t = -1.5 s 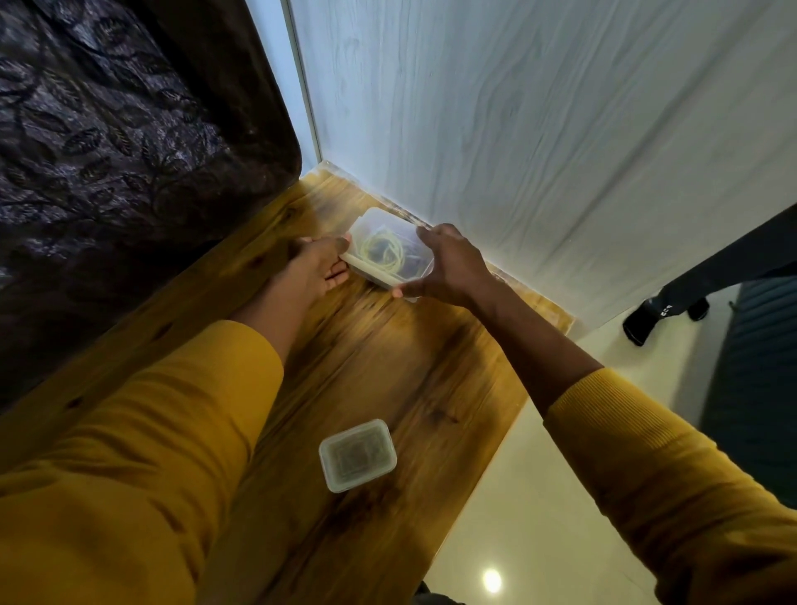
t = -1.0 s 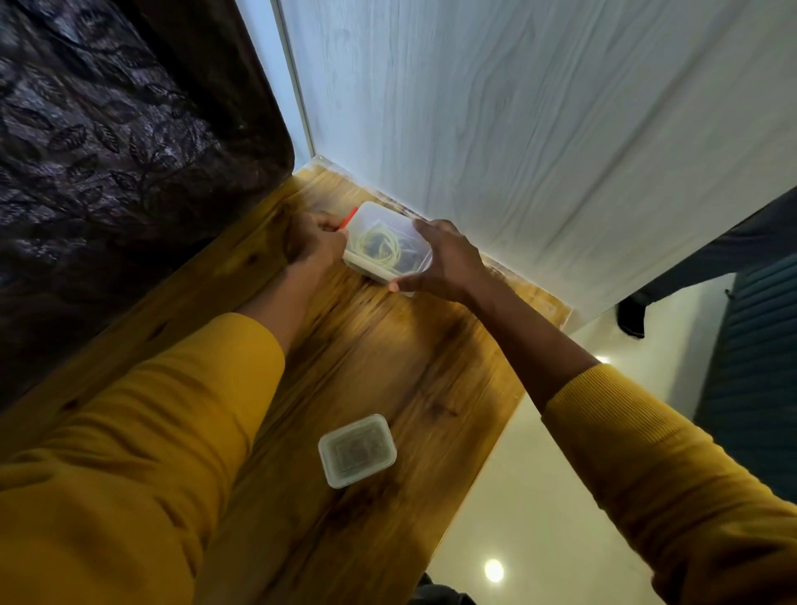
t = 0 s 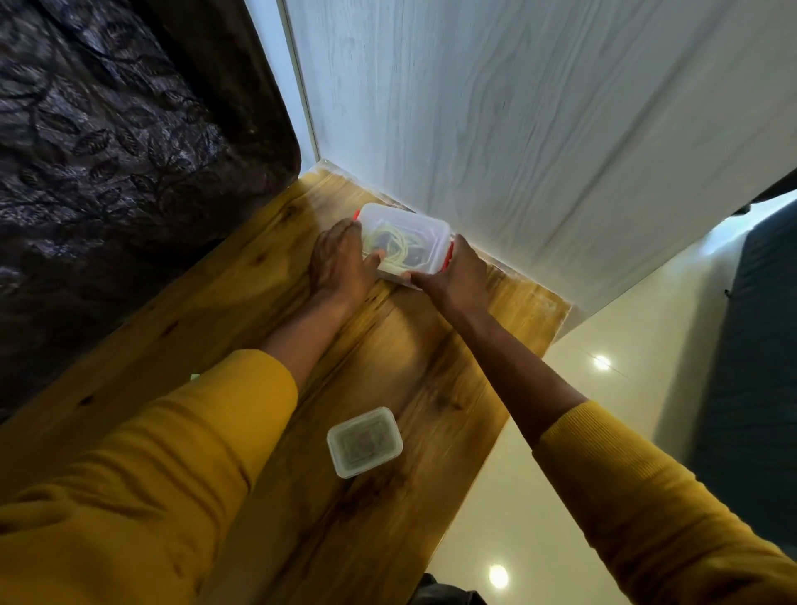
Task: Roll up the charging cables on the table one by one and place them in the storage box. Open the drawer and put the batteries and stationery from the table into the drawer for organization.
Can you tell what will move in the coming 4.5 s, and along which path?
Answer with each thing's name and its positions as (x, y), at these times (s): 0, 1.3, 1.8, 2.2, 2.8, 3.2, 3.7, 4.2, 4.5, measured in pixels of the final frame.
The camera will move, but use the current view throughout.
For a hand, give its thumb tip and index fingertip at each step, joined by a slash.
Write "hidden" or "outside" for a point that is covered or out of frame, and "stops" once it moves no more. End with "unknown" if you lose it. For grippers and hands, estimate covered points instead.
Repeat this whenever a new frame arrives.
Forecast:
left hand: (377, 250)/(355, 223) (428, 270)/(391, 238) (377, 324)/(351, 282) (289, 417)/(263, 385) outside/(200, 569) outside outside outside outside/(409, 570)
right hand: (400, 273)/(437, 243) (429, 260)/(433, 267) (412, 282)/(425, 260) (314, 353)/(311, 345) (227, 518)/(207, 536) outside outside (461, 524)/(449, 545) (473, 481)/(451, 499)

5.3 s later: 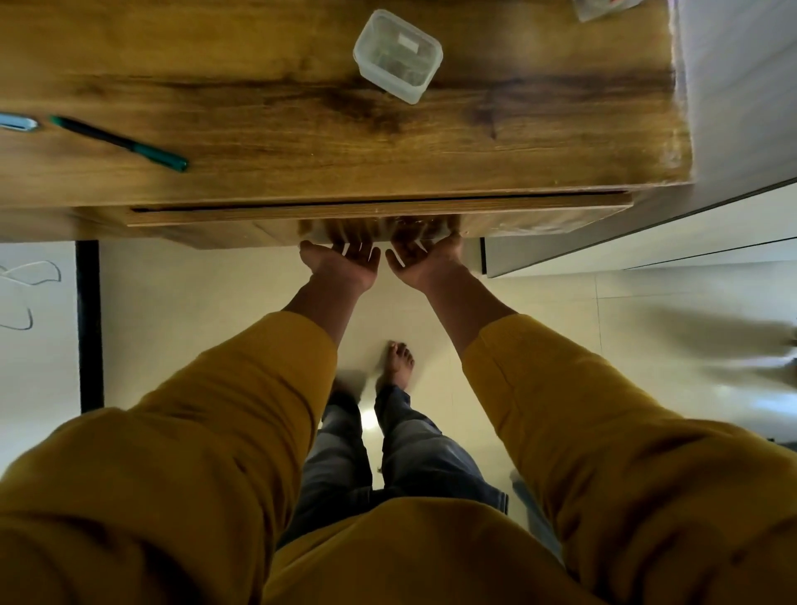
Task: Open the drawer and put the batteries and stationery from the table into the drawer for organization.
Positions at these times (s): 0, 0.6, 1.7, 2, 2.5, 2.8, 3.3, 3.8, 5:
wooden drawer: (380, 220) (386, 246) (384, 275) (384, 275) (389, 262) (391, 270) (396, 295) (396, 297) (397, 311)
left hand: (310, 237)/(348, 223) (312, 267)/(354, 264) (344, 315)/(357, 324) (353, 278)/(358, 272) (361, 292)/(348, 297) (369, 337)/(356, 320) (375, 389)/(360, 389) (372, 398)/(364, 402) (369, 432)/(367, 441)
right hand: (451, 225)/(412, 225) (448, 259)/(413, 269) (385, 331)/(376, 341) (390, 277)/(381, 277) (385, 289)/(394, 299) (378, 333)/(387, 295) (389, 388)/(392, 380) (389, 398)/(394, 391) (386, 449)/(397, 438)

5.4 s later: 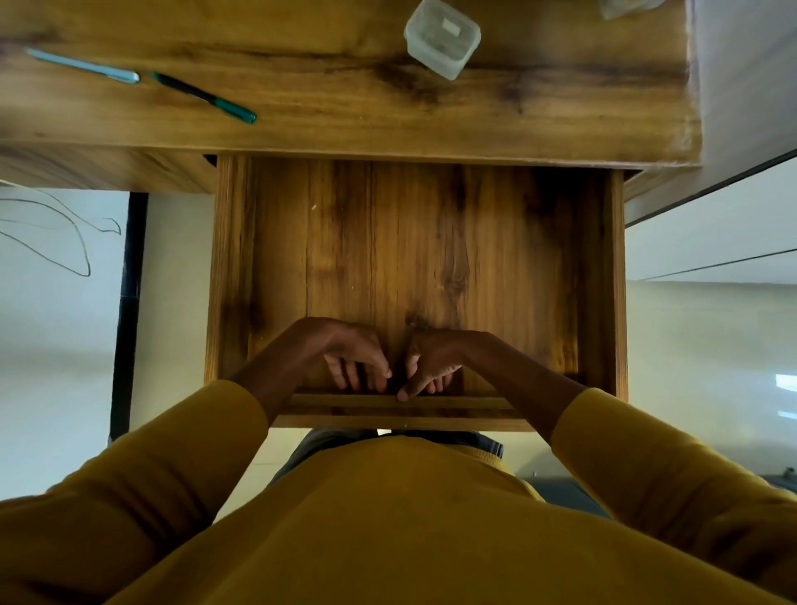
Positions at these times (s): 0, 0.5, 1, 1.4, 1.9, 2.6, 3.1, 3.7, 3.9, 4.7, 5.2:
white battery: outside outside outside outside outside outside outside outside outside (7, 14) outside
left hand: (387, 376)/(382, 388) (375, 254)/(379, 259) (264, 62)/(287, 67) outside/(267, 3) outside outside outside outside outside outside outside
right hand: (401, 394)/(411, 389) (386, 259)/(386, 260) (339, 13)/(330, 11) outside outside outside outside outside outside outside outside

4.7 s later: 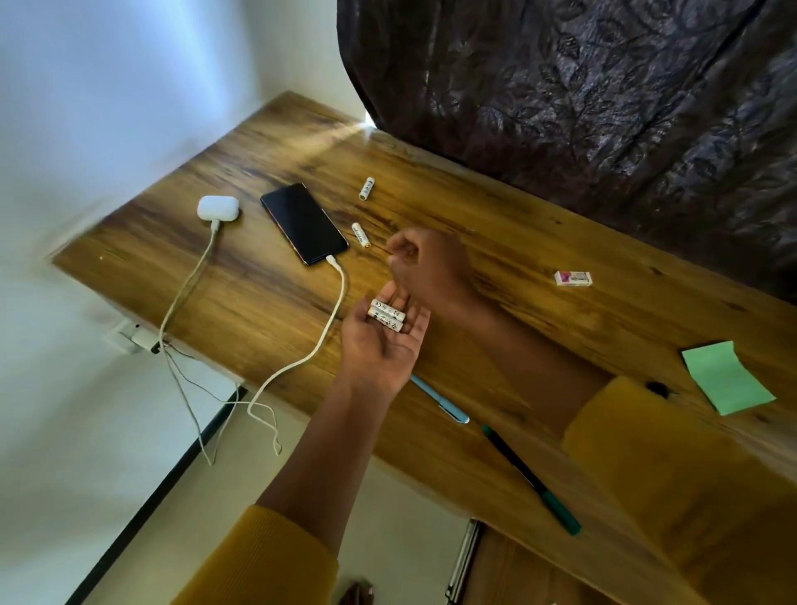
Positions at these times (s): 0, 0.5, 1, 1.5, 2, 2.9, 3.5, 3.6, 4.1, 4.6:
white battery: (385, 319) (364, 328) (373, 309) (368, 309) (368, 322) hidden hidden hidden hidden hidden
white battery: (389, 309) (368, 317) (371, 297) (371, 299) (372, 311) hidden hidden hidden hidden hidden
white battery: (361, 234) (362, 232) (373, 274) (373, 290) (376, 302) hidden hidden hidden hidden hidden
left hand: (369, 300)/(403, 284) (346, 306)/(382, 294) (359, 290)/(399, 275) (358, 285)/(387, 275) (358, 301)/(387, 291) (567, 404)/(614, 408) outside outside outside outside
right hand: (391, 257)/(390, 248) (362, 241)/(371, 230) (372, 283)/(375, 273) (366, 216)/(362, 205) (381, 203)/(375, 205) (591, 451)/(597, 426) outside outside outside outside

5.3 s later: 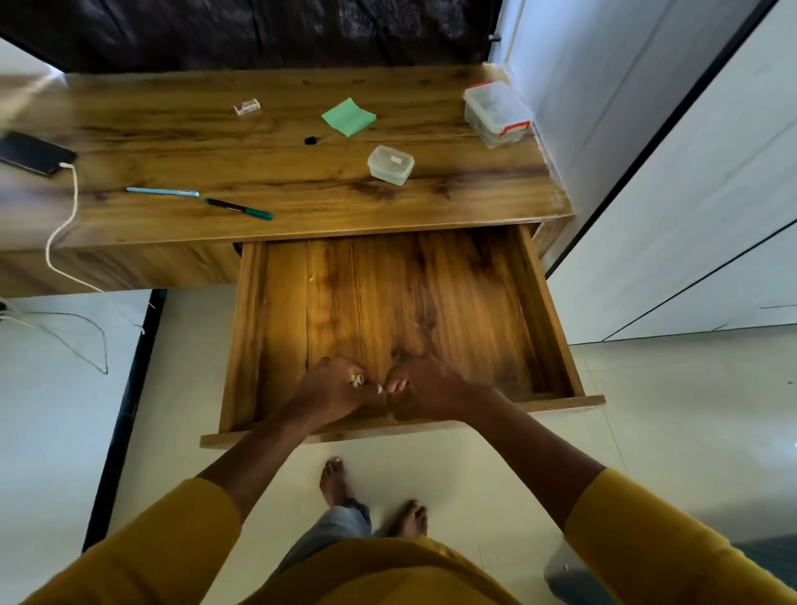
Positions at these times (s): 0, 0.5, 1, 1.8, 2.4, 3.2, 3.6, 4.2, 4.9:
wooden drawer: (401, 331) (399, 331) (399, 317) (393, 273) (389, 260) stops
left hand: (385, 383)/(365, 394) (375, 437)/(358, 419) (374, 400)/(356, 386) (340, 289)/(329, 283) (323, 255)/(324, 253) (403, 370)/(402, 375) (416, 401)/(417, 406) (417, 370)/(419, 377) (424, 372)/(429, 382)
right hand: (391, 412)/(387, 391) (390, 425)/(387, 400) (385, 389)/(387, 378) (393, 283)/(383, 274) (389, 251)/(400, 252) (442, 356)/(443, 361) (446, 402)/(446, 401) (445, 369)/(443, 363) (443, 364)/(440, 360)

